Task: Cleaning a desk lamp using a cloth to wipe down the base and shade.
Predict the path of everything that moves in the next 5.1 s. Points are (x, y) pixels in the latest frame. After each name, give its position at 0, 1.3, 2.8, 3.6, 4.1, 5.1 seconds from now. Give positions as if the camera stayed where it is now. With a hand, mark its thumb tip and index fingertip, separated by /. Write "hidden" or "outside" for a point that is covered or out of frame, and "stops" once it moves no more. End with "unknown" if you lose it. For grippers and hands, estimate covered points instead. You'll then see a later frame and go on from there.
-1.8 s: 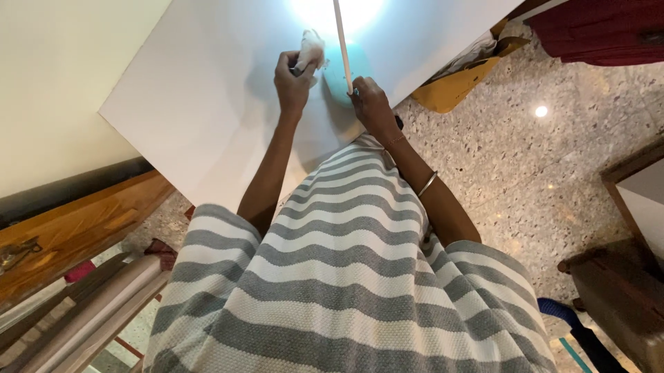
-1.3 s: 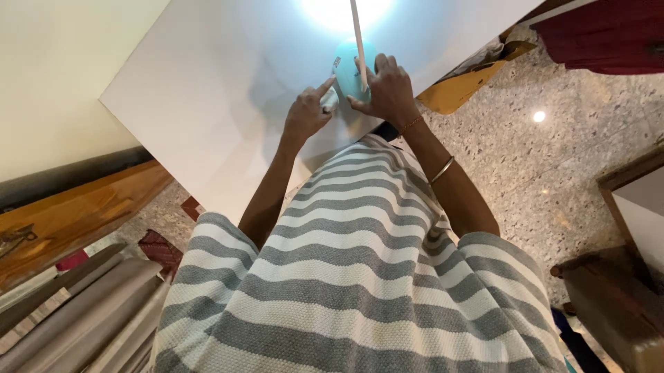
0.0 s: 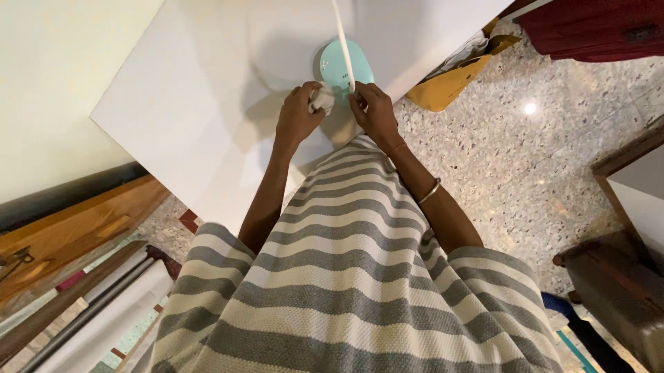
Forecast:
mint green gooseneck desk lamp: (347, 62) (331, 52) (352, 82) (339, 102) (337, 99) (328, 75)
off-white cleaning cloth: (323, 98) (347, 116) (352, 86) (331, 100) (398, 119) (292, 110)
left hand: (324, 112)/(318, 85) (345, 131)/(339, 111) (345, 85)/(349, 69) (319, 105)/(328, 96) (383, 117)/(394, 108) (278, 116)/(282, 104)
right hand: (350, 97)/(351, 84) (341, 136)/(359, 117) (370, 130)/(375, 135) (382, 127)/(385, 134) (382, 129)/(386, 131) (350, 148)/(373, 133)

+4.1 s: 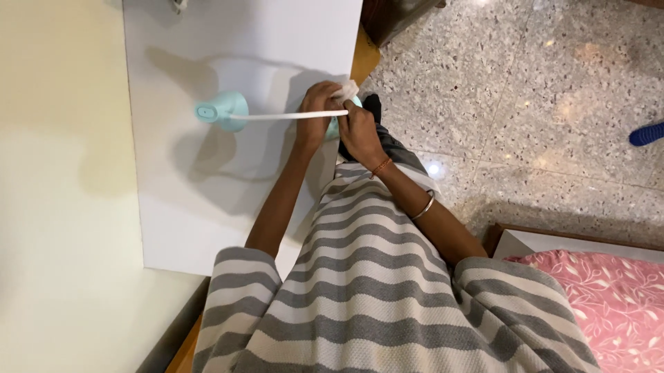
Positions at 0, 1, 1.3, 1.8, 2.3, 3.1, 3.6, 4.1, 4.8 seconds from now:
mint green gooseneck desk lamp: (285, 116) (264, 104) (264, 104) (264, 104) (285, 96) (279, 99) (260, 96) (272, 88) (282, 88)
off-white cleaning cloth: (345, 92) (259, 153) (259, 154) (259, 152) (243, 90) (246, 104) (226, 107) (238, 78) (253, 78)
left hand: (333, 101)/(335, 87) (253, 166)/(248, 154) (253, 164)/(248, 153) (256, 163)/(248, 151) (249, 117)/(233, 97) (230, 122)/(218, 104) (226, 123)/(207, 107) (247, 73)/(247, 71) (259, 87)/(229, 59)
right hand: (339, 110)/(343, 110) (328, 145)/(335, 119) (320, 139)/(305, 110) (328, 147)/(326, 131) (325, 97)/(319, 88) (317, 107)/(310, 104) (313, 109)/(312, 109) (312, 112)/(312, 105) (313, 111)/(314, 96)

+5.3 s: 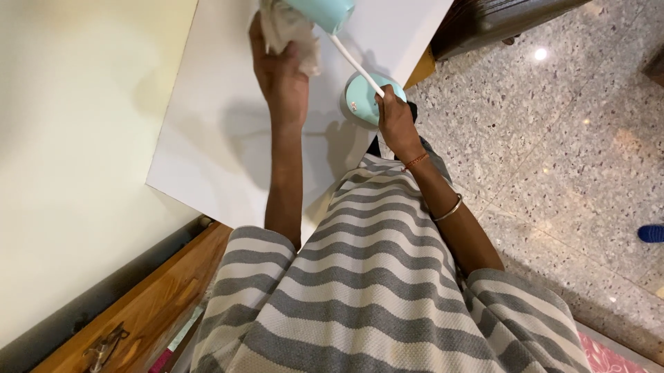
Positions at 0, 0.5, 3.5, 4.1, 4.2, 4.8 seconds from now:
mint green gooseneck desk lamp: (345, 54) (335, 30) (379, 36) (380, 39) (387, 46) (401, 45)
off-white cleaning cloth: (290, 33) (347, 62) (379, 74) (361, 66) (363, 68) (381, 84)
left hand: (295, 53)/(264, 11) (345, 81)/(344, 64) (361, 88)/(367, 42) (367, 79)/(361, 45) (367, 78)/(362, 44) (382, 88)/(382, 56)
right hand: (377, 95)/(381, 94) (373, 93)/(379, 94) (375, 17)/outside (356, 100)/(373, 72) (373, 90)/(403, 31) (468, 13)/(474, 6)

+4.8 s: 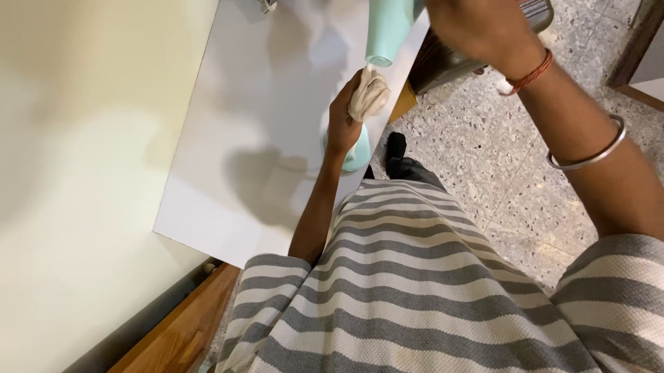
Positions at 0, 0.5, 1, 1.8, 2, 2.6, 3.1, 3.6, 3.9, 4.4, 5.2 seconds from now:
mint green gooseneck desk lamp: (378, 57) (383, 104) (388, 48) (315, 108) (361, 52) (377, 59) (376, 37) (382, 128) (371, 104) (383, 82) (362, 96)
off-white cleaning cloth: (368, 95) (370, 111) (367, 97) (354, 119) (354, 117) (356, 108) (366, 116) (349, 116) (342, 109) (346, 110) (340, 119)
left hand: (370, 99)/(364, 70) (373, 107)/(374, 101) (366, 103)/(362, 73) (375, 119)/(370, 99) (366, 114)/(358, 98) (360, 110)/(360, 91) (366, 113)/(365, 102) (359, 114)/(359, 95) (353, 109)/(352, 89) (349, 110)/(355, 92) (352, 113)/(351, 100)
right hand: (429, 13)/(432, 6) (325, 69)/(336, 62) (428, 89)/(438, 81) (322, 87)/(324, 58) (339, 133)/(367, 126) (413, 89)/(424, 92) (370, 58)/(413, 29) (408, 116)/(363, 105) (370, 144)/(392, 63) (436, 110)/(390, 60) (403, 100)/(371, 64)

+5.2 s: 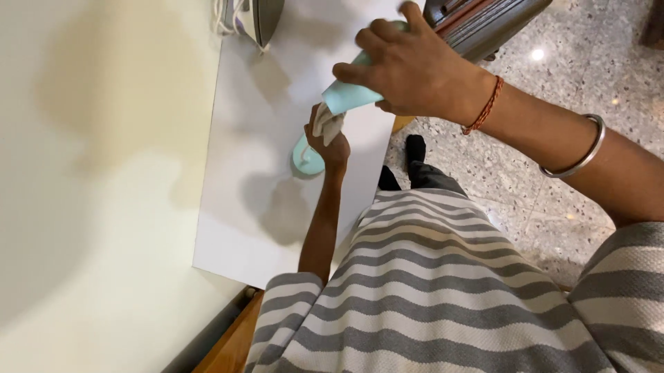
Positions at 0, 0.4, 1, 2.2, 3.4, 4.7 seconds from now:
mint green gooseneck desk lamp: (342, 97) (341, 97) (331, 95) (340, 56) (313, 76) (310, 103)
off-white cleaning cloth: (328, 123) (325, 124) (326, 125) (345, 97) (341, 148) (332, 155)
left hand: (339, 115)/(335, 103) (335, 115)/(332, 107) (325, 120)/(317, 106) (346, 104)/(329, 69) (342, 154)/(302, 141) (339, 155)/(309, 149)
right hand: (379, 92)/(340, 66) (365, 61)/(328, 60) (356, 104)/(336, 66) (394, 54)/(348, 57) (376, 14)/(328, 33) (362, 85)/(330, 76)

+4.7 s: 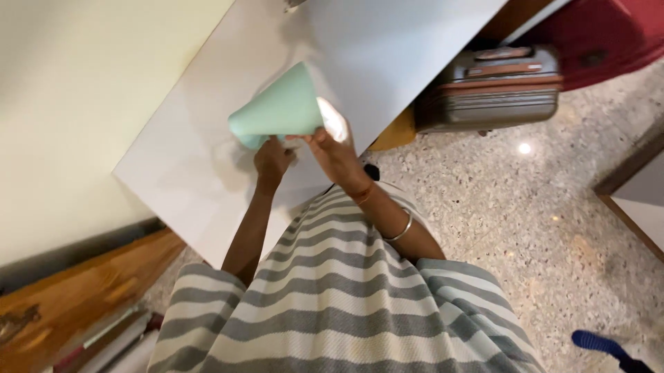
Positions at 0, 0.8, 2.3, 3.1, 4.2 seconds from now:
mint green gooseneck desk lamp: (270, 114) (289, 90) (285, 94) (299, 91) (356, 64)
off-white cleaning cloth: (289, 151) (293, 150) (306, 159) (286, 124) (344, 99)
left hand: (295, 155)/(274, 132) (292, 158)/(268, 128) (304, 162)/(282, 135) (275, 131)/(268, 103) (323, 114)/(335, 65)
right hand: (320, 133)/(305, 104) (345, 83)/(301, 70) (344, 93)/(311, 78) (313, 104)/(298, 71) (331, 132)/(318, 104)

